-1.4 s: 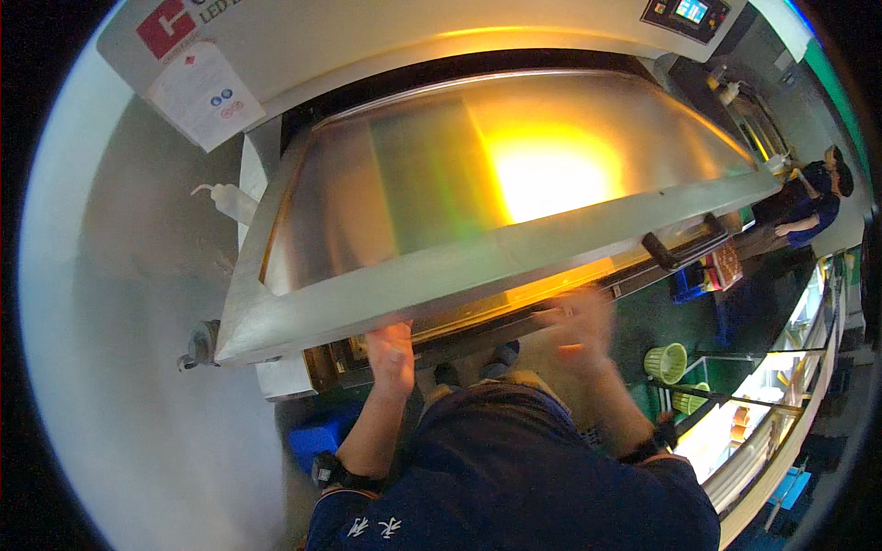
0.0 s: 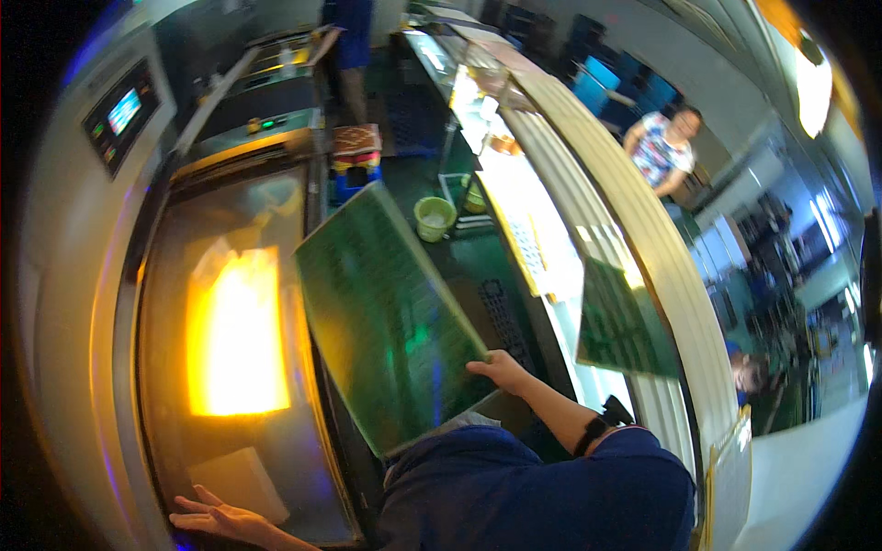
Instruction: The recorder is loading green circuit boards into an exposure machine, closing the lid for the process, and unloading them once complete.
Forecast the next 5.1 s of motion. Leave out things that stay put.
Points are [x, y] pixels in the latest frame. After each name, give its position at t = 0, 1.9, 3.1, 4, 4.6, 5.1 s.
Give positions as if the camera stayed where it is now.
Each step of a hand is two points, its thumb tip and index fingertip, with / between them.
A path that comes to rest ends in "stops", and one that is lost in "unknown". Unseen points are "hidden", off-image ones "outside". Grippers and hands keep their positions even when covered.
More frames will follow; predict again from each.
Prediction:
green circuit board: hidden [628, 274] [246, 427] [226, 444] stops
metal-framed exposure tray lid with handle: hidden [233, 146] [233, 146] [217, 383] [233, 375] [235, 368]
yellow squeegee: hidden hidden [294, 320] hidden hidden [329, 346]
left hand: [210, 505]/[181, 511] [489, 277]/[502, 289] [300, 458]/[285, 472] [369, 374]/[351, 370] [299, 438]/[279, 445] [297, 436]/[276, 444]
right hand: [467, 367]/[471, 372] [616, 350]/[603, 335] [301, 367]/[301, 364] [343, 317]/[335, 304] [368, 324]/[361, 315] [355, 278]/[349, 276]

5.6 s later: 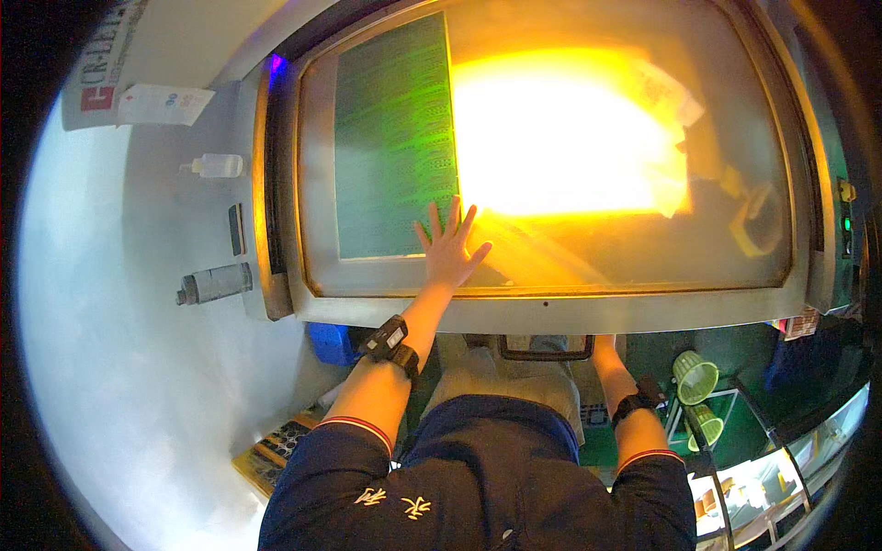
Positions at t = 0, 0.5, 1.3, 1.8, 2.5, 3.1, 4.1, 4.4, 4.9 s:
yellow squeegee: [544, 255] [600, 367] [444, 305] [398, 189] [385, 61] [430, 208] [442, 295] [461, 318] [585, 322]
left hand: [491, 245]/[474, 207] [442, 254]/[435, 216] [399, 321]/[402, 275] [349, 207]/[368, 179] [340, 81]/[352, 61] [382, 224]/[394, 191] [381, 300]/[403, 266] [397, 339]/[422, 306] [528, 346]/[535, 326]
right hand: [591, 322]/[597, 315] [573, 419]/[578, 410] [530, 320]/[504, 292] [472, 190]/[450, 164] [444, 59]/[420, 48] [514, 211]/[485, 184] [508, 314]/[488, 278] [538, 326]/[515, 296] [649, 401]/[648, 376]

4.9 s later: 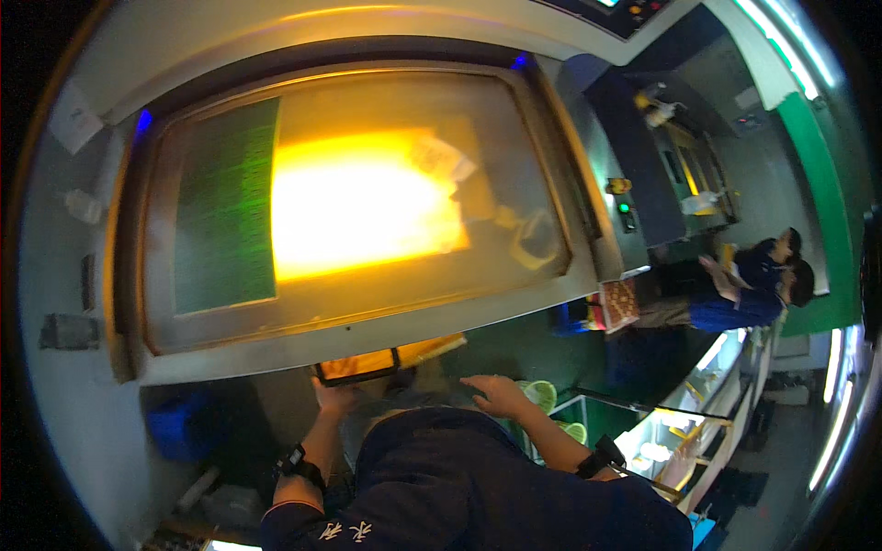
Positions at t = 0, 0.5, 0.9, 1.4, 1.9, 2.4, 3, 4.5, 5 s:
metal-framed exposure tray lid with handle: [351, 207] [351, 207] [351, 207] [351, 207] [351, 207] [351, 207] [351, 207] [312, 107] hidden
metal-framed exposure tray lid with handle: hidden hidden hidden hidden hidden hidden hidden [327, 66] [312, 105]
yellow squeegee: [390, 360] hidden hidden hidden hidden hidden hidden [344, 302] [344, 302]
left hand: [346, 396]/[347, 376] [310, 370]/[297, 361] [316, 386]/[298, 374] [343, 389]/[293, 373] [339, 389]/[288, 376] [341, 408]/[313, 392] [247, 374]/[255, 368] [262, 386]/[266, 381] [210, 384]/[214, 375]
right hand: [472, 398]/[460, 379] [527, 372]/[522, 361] [586, 257]/[591, 247] [596, 232]/[625, 223] [593, 226]/[621, 215] [516, 220]/[521, 207] [392, 303]/[401, 308] [319, 222]/[328, 223] [274, 213]/[278, 179]

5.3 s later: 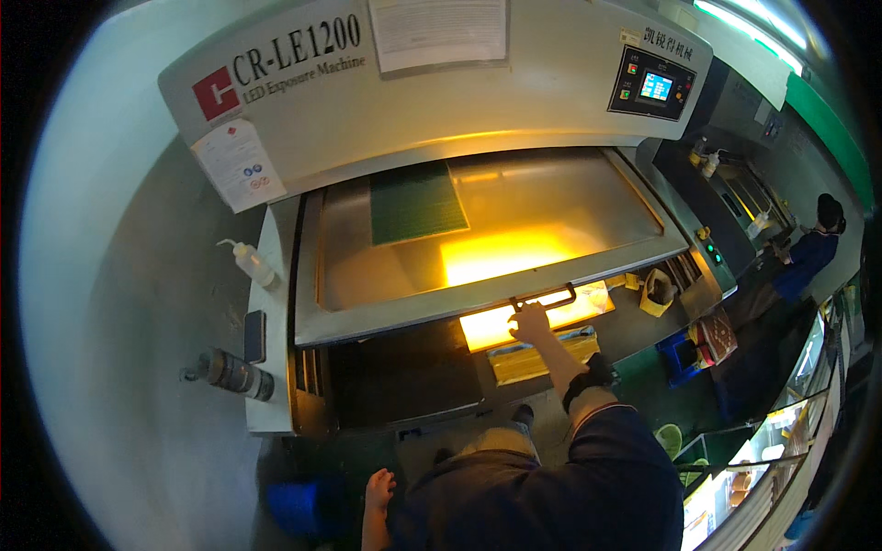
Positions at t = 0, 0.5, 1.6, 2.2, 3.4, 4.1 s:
small green circuit board: [416, 201] [416, 201] [417, 285] [462, 316] hidden hidden
metal-framed exposure tray lid with handle: [482, 227] [488, 271] [466, 184] [766, 422] stops
left hand: [389, 473]/[387, 468] [405, 450]/[408, 442] [386, 329]/[351, 320] [405, 368]/[406, 352] [490, 516]/[493, 510] [463, 457]/[466, 453]
right hand: [509, 331]/[513, 320] [546, 392]/[560, 394] [610, 154]/[610, 145] [540, 432]/[541, 423] outside [503, 550]/[491, 547]

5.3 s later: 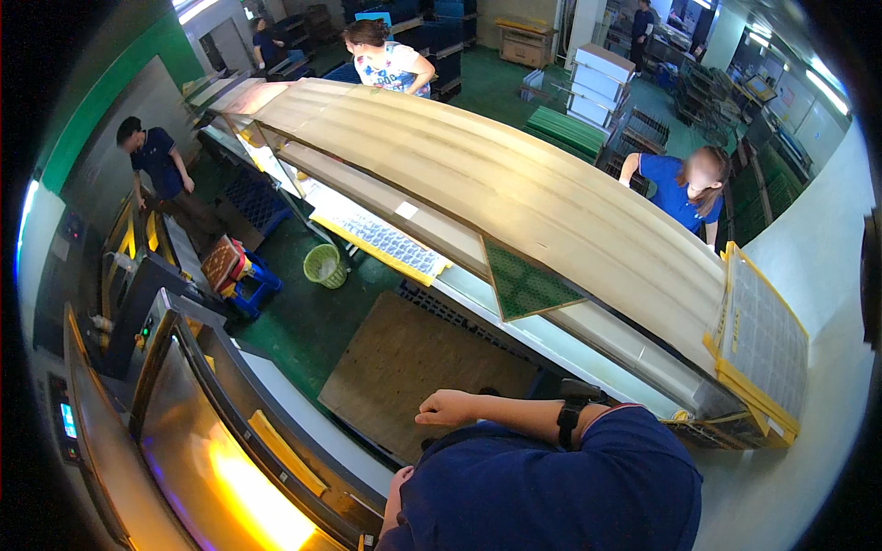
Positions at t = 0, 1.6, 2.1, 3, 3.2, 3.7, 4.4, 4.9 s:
striped green circuit board: hidden [307, 288] [272, 545] outside outside stops
metal-framed exposure tray lid with handle: [110, 448] [110, 448] [110, 448] outside [233, 550] [252, 541] [240, 530] [240, 530]
yellow squeegee: [287, 452] hidden hidden hidden hidden hidden [291, 458] [285, 384]
left hand: [415, 470]/[412, 465] [347, 485]/[345, 479] outside [323, 543]/outside [310, 473]/[302, 461] [296, 527]/[289, 537] [307, 536]/[296, 546] [304, 536]/[294, 547]
right hand: [419, 419]/[435, 420] [341, 350]/[331, 345] [289, 499]/[290, 501] [185, 501]/[171, 501] [285, 456]/[270, 444] [315, 436]/[305, 428] [287, 404]/[286, 402] [323, 353]/[325, 356]

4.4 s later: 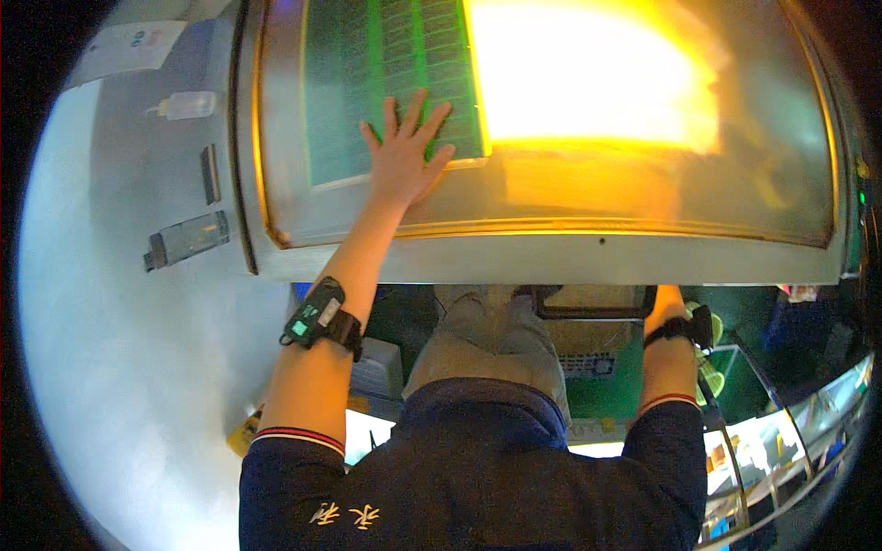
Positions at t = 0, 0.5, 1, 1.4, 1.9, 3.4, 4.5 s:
yellow squeegee: [586, 186] [639, 312] [723, 263] [420, 228] outside outside [452, 334]
left hand: [446, 148]/[441, 108] [448, 143]/[440, 104] [472, 174]/[454, 113] [361, 248]/[364, 205] [314, 23]/outside outside [394, 406]/[402, 370]
right hand: [643, 228]/[647, 225] [622, 348]/[622, 338] [716, 375]/[721, 355] [506, 224]/[483, 196] outside outside unknown

